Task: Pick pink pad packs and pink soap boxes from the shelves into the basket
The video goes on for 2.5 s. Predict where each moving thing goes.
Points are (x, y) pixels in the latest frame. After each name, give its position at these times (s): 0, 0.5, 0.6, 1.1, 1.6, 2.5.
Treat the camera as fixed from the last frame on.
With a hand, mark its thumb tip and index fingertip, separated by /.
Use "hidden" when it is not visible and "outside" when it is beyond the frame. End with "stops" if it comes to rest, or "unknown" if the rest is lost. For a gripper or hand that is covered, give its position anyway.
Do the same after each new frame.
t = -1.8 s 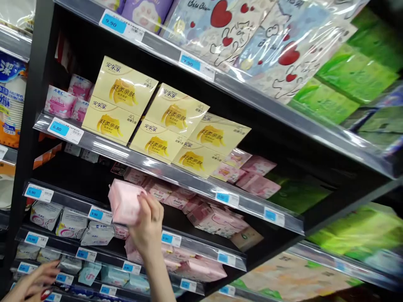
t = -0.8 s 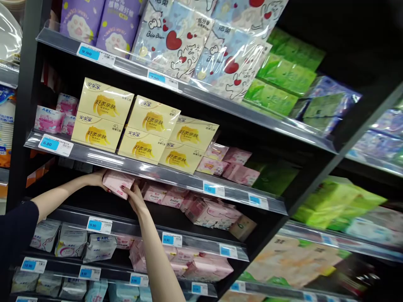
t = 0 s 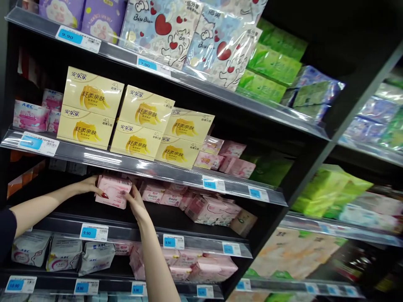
left hand: (106, 197)/(113, 182) (104, 206)/(114, 170) (105, 203)/(113, 169) (104, 200)/(105, 169) (104, 200)/(106, 169) (105, 177)/(107, 183)
right hand: (124, 188)/(123, 180) (124, 193)/(127, 178) (122, 196)/(127, 176) (116, 198)/(125, 176) (115, 198)/(125, 176) (121, 189)/(119, 183)

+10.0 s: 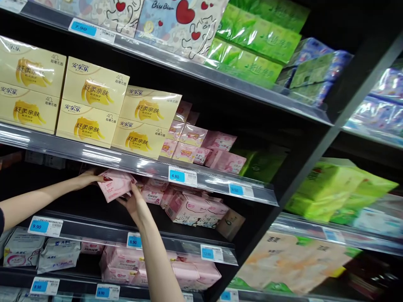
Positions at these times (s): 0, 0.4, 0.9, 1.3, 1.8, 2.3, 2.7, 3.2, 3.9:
pink pad pack: (115, 185) (112, 191) (112, 192) (112, 192) (111, 192) (111, 192) (112, 189) (114, 190) (115, 191)
left hand: (108, 180)/(110, 171) (110, 178)/(111, 171) (110, 178)/(110, 175) (110, 178)/(110, 176) (111, 178)/(110, 177) (110, 178)/(109, 177) (107, 185)/(116, 173) (105, 190)/(113, 179) (107, 193)/(114, 181)
right hand: (127, 181)/(124, 180) (115, 203)/(117, 191) (116, 204)/(116, 193) (115, 204)/(115, 193) (114, 205)/(116, 195) (114, 204)/(116, 195) (116, 204)/(125, 185) (121, 201)/(126, 182) (119, 206)/(130, 182)

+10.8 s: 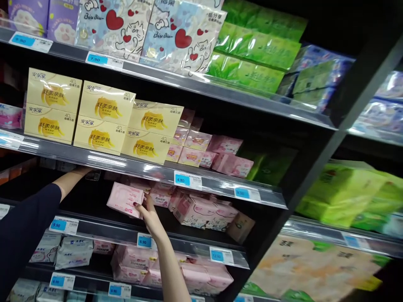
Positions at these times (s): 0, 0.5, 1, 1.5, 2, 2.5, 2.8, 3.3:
pink pad pack: (125, 200) (125, 200) (121, 196) (111, 199) (111, 202) (111, 199) (115, 193) (114, 194)
right hand: (135, 202)/(138, 192) (135, 201)/(137, 191) (133, 200)/(134, 187) (120, 202)/(120, 186) (115, 205)/(117, 194) (116, 205)/(120, 190) (115, 207)/(123, 186) (115, 205)/(125, 184)

